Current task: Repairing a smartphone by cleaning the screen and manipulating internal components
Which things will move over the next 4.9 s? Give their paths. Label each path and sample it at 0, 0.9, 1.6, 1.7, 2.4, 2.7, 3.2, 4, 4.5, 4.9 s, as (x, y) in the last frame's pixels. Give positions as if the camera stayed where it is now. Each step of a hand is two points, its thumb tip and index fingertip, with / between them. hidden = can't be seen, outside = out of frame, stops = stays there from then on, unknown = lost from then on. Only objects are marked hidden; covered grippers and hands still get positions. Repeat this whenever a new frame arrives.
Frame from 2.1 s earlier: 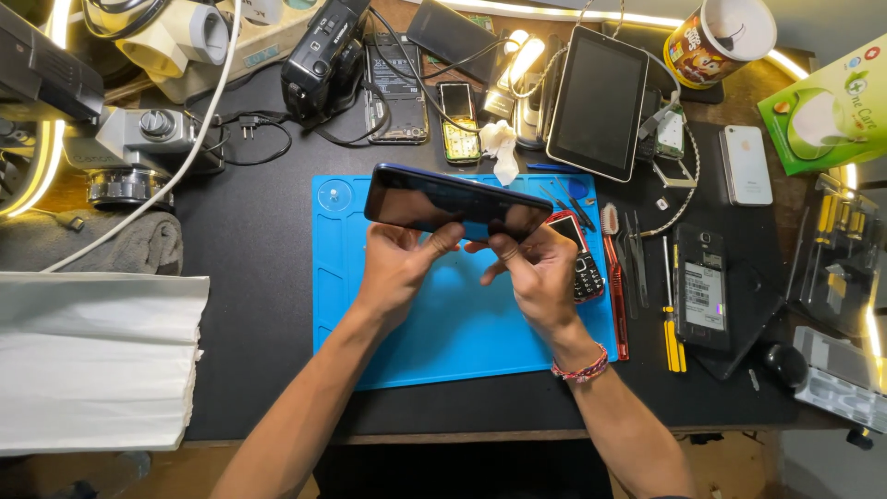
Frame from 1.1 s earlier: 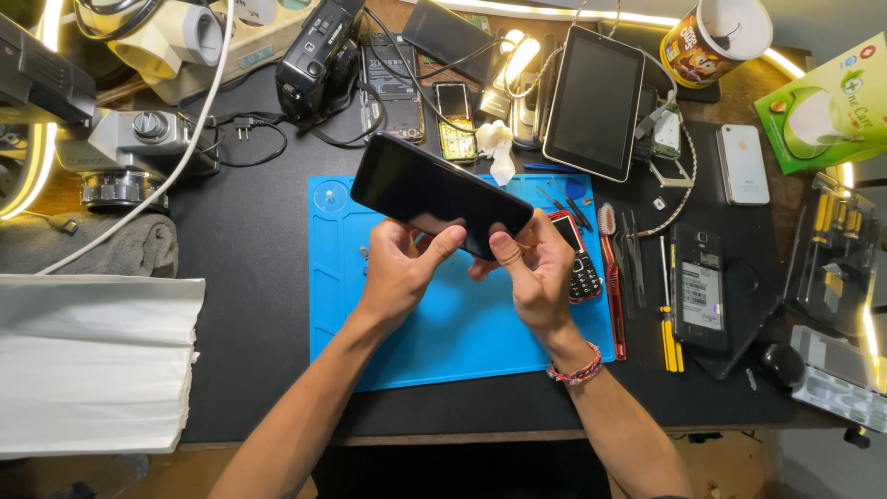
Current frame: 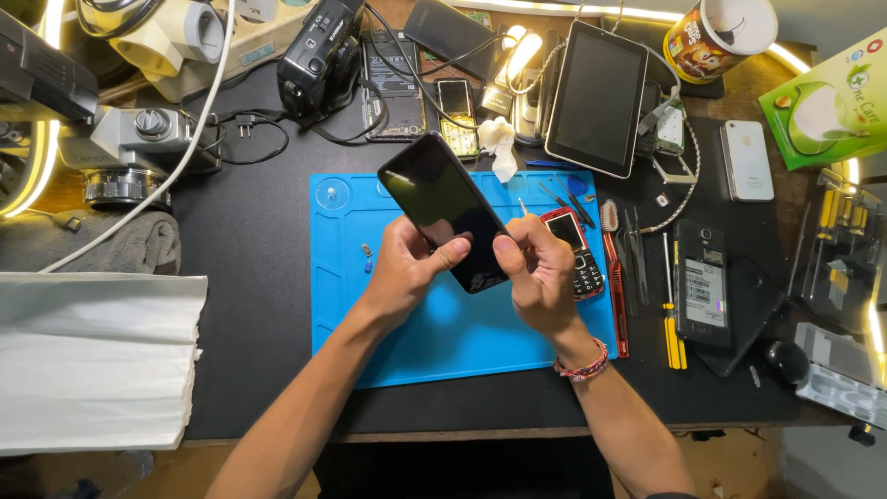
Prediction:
black smartphone with blue edge: (446, 212) (467, 247) (482, 241) (488, 221) (468, 239) (471, 241) (450, 260) (459, 270) (481, 251) (481, 242)
left hand: (472, 242)/(460, 244) (469, 273)/(468, 261) (469, 262)/(468, 259) (461, 232)/(470, 213) (444, 223)/(437, 222) (450, 229)/(445, 230) (443, 226)/(433, 241) (449, 230)/(448, 259) (483, 289)/(457, 176) (484, 297)/(481, 195)
right hand: (501, 237)/(505, 263) (506, 232)/(505, 258) (539, 208)/(519, 226) (548, 205)/(527, 219) (487, 243)/(490, 223) (492, 242)/(496, 238) (505, 243)/(470, 240) (501, 274)/(460, 245) (503, 266)/(531, 180) (501, 256)/(533, 180)

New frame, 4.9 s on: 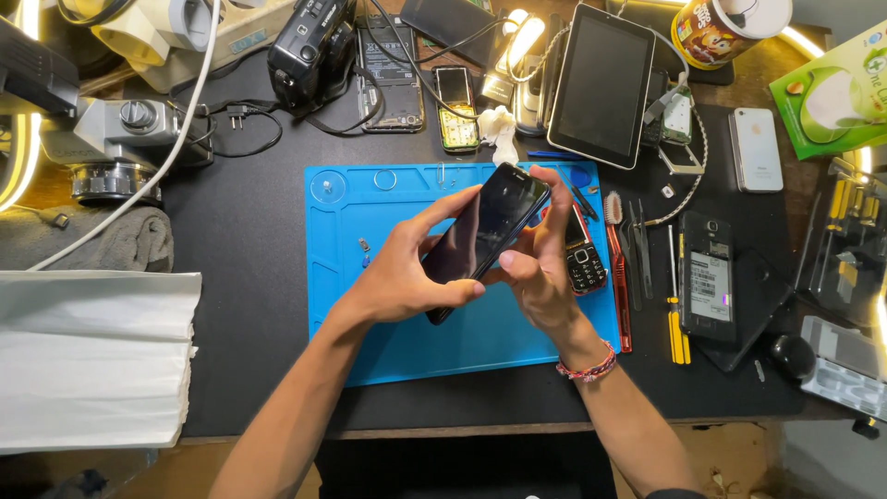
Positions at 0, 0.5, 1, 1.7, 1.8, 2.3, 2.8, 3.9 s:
black smartphone with blue edge: (484, 238) (485, 240) (486, 240) (484, 240) (483, 240) (458, 251) (472, 228) (479, 228)
left hand: (487, 295)/(484, 190) (482, 297)/(485, 194) (482, 296)/(485, 189) (479, 290)/(482, 187) (478, 291)/(482, 191) (459, 286)/(482, 233) (466, 238)/(458, 231) (467, 235)/(465, 234)
right hand: (504, 253)/(538, 174) (507, 257)/(536, 184) (503, 264)/(535, 187) (501, 264)/(534, 186) (500, 260)/(533, 186) (475, 264)/(486, 241) (492, 235)/(505, 213) (496, 235)/(515, 212)

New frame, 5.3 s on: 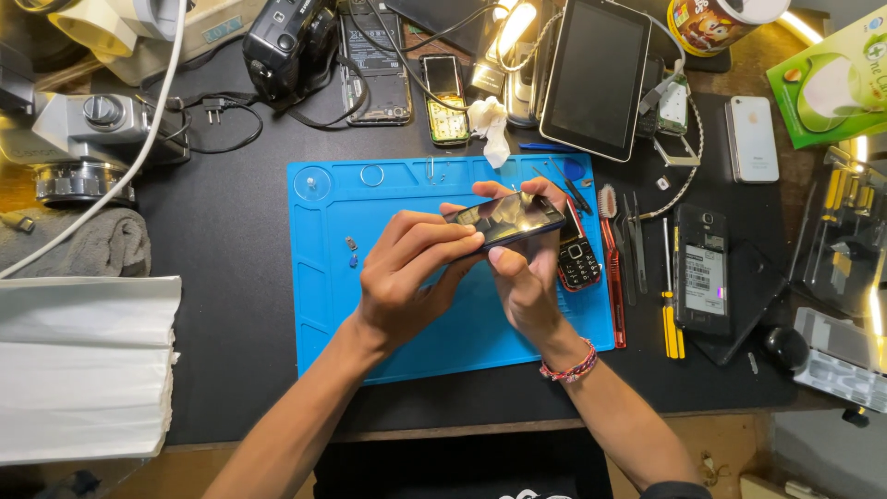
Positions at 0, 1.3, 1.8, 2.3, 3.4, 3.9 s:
black smartphone with blue edge: (492, 225) (495, 228) (491, 228) (492, 227) (492, 241) (492, 249)
left hand: (482, 241)/(480, 240) (476, 246)/(481, 249) (475, 244)/(480, 248) (478, 244)/(483, 247) (502, 276)/(486, 235) (520, 305)/(471, 185)
right hand: (487, 251)/(524, 188) (484, 255)/(525, 195) (483, 255)/(523, 196) (483, 254)/(524, 197) (515, 259)/(544, 171) (543, 207)/(501, 174)

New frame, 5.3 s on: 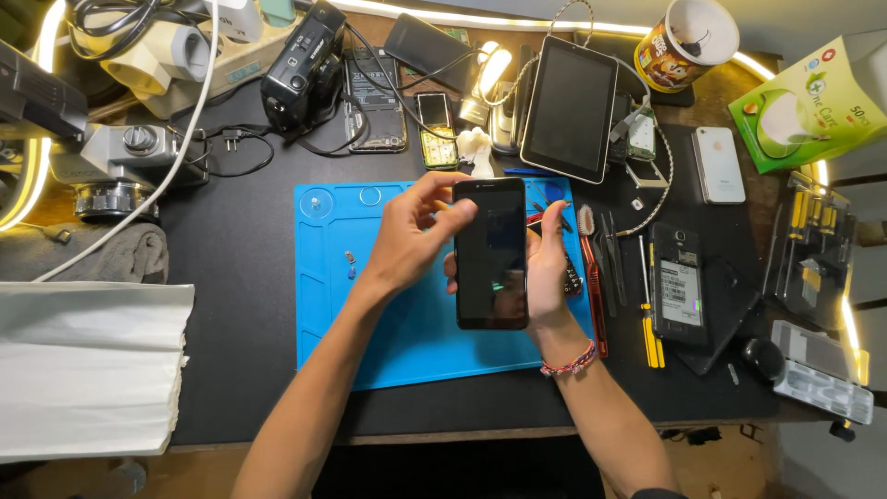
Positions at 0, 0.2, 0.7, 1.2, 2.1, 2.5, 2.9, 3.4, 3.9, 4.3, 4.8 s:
black smartphone with blue edge: (491, 254) (480, 260) (477, 264) (467, 271) (489, 260) (488, 252) (491, 254) (471, 230) (462, 266) (456, 251) (456, 241)
left hand: (471, 207)/(469, 180) (479, 212)/(464, 204) (460, 198)/(466, 190) (482, 221)/(447, 206) (497, 292)/(465, 218) (465, 224)/(470, 236) (473, 254)/(474, 238) (456, 202)/(445, 199) (540, 143)/(498, 57) (555, 187)/(523, 106) (335, 126)/(317, 90)
right hand: (564, 207)/(474, 223) (549, 215)/(459, 232) (536, 215)/(457, 212) (536, 201)/(477, 198) (545, 203)/(516, 193) (512, 195)/(468, 181) (521, 200)/(468, 189) (537, 208)/(477, 198) (549, 222)/(456, 194) (561, 210)/(487, 169) (541, 208)/(439, 197)

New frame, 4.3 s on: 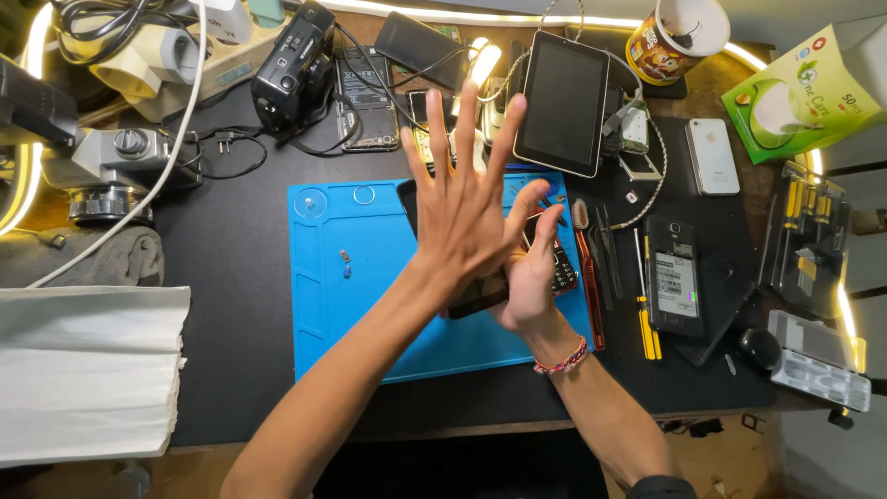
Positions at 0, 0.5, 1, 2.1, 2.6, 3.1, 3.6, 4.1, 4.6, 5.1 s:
black smartphone with blue edge: (452, 249) (451, 239) (459, 238) (687, 195) (726, 207) (767, 202) (748, 166) (741, 170) (760, 166) (736, 173)
braided charging cable: (653, 198) (653, 198) (653, 198) (653, 198) (653, 198) (741, 151) (711, 154) (704, 155) (696, 154) (705, 139)
left hand: (550, 183)/(517, 103) (328, 126)/(310, 90) (465, 234)/(409, 176) (581, 223)/(591, 221) (646, 218)/(626, 221) (733, 187)/(733, 180) (717, 193)/(703, 209) (713, 191)/(700, 211) (703, 198)/(692, 214) (680, 155)/(680, 169)
right hand: (556, 206)/(482, 167) (536, 205)/(434, 196) (533, 205)/(462, 195) (683, 194)/(698, 175) (722, 204)/(736, 192) (751, 213)/(777, 184) (738, 163)/(760, 161) (733, 176)/(763, 171) (747, 165)/(780, 160) (716, 201)/(743, 175)

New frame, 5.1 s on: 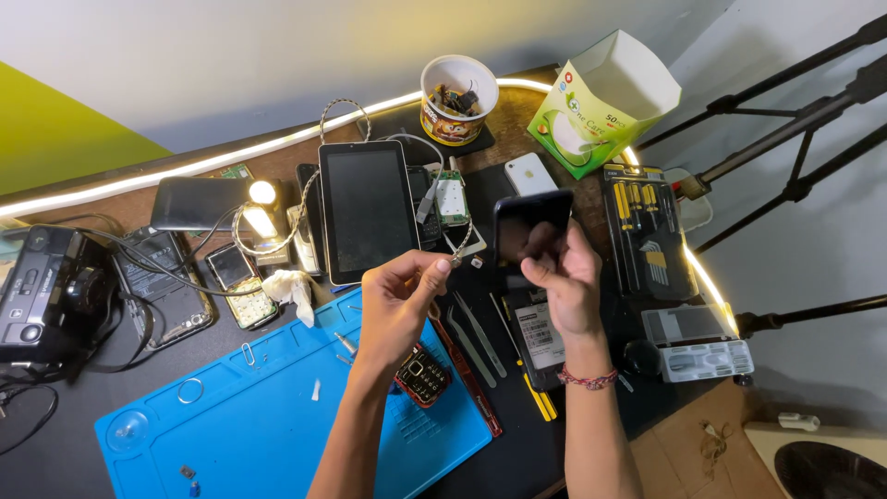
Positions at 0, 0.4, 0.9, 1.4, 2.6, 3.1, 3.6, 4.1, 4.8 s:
black smartphone with blue edge: (531, 229) (513, 266) (503, 272) (509, 279) (510, 252) stops
braided charging cable: (468, 236) (459, 238) (456, 237) (446, 243) (459, 219) stops
left hand: (450, 261)/(459, 270) (458, 265)/(462, 249) (464, 269)/(469, 262) (437, 280)/(442, 277) (425, 252)/(436, 247) stops
right hand: (526, 261)/(538, 228) (519, 283)/(524, 248) (509, 288)/(506, 258) (516, 288)/(537, 228) (534, 239)/(567, 198) stops

